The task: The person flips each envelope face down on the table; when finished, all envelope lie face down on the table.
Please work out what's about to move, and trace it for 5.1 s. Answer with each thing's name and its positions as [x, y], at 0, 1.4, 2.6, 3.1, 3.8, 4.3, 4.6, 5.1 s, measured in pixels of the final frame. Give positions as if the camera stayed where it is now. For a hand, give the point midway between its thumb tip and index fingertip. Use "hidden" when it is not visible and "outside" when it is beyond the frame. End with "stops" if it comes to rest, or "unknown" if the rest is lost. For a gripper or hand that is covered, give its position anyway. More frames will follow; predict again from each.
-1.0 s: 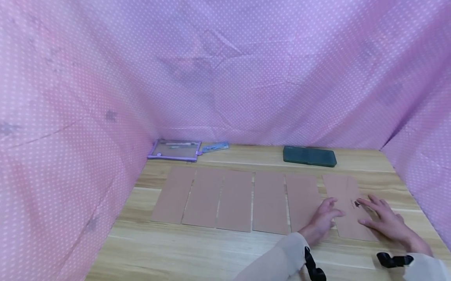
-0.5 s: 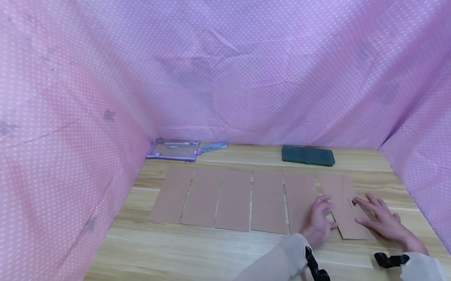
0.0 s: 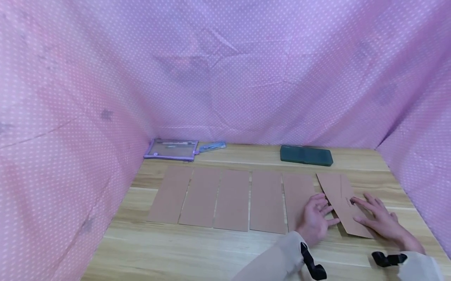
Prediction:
left hand: [326, 200] [331, 199] [332, 204] [330, 204] [329, 198] [332, 197] [336, 197] [342, 199]
right hand: [356, 208] [351, 199] [357, 209] [358, 209] [356, 208] [353, 201] [351, 197] [356, 195]

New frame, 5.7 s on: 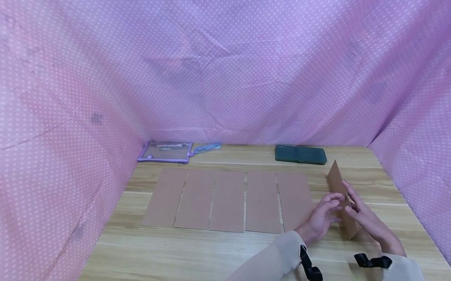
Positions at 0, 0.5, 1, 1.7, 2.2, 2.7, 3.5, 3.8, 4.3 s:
brown paper envelope: [342, 199] [345, 200] [352, 201] [350, 205] [350, 204] [349, 200] [345, 203] [342, 202] [337, 204]
left hand: [342, 202] [338, 204] [337, 205] [335, 207] [335, 207] [340, 216] [336, 219] [334, 217] [333, 214]
right hand: [346, 194] [350, 195] [362, 195] [358, 202] [360, 203] [360, 202] [364, 213] [360, 213] [353, 214]

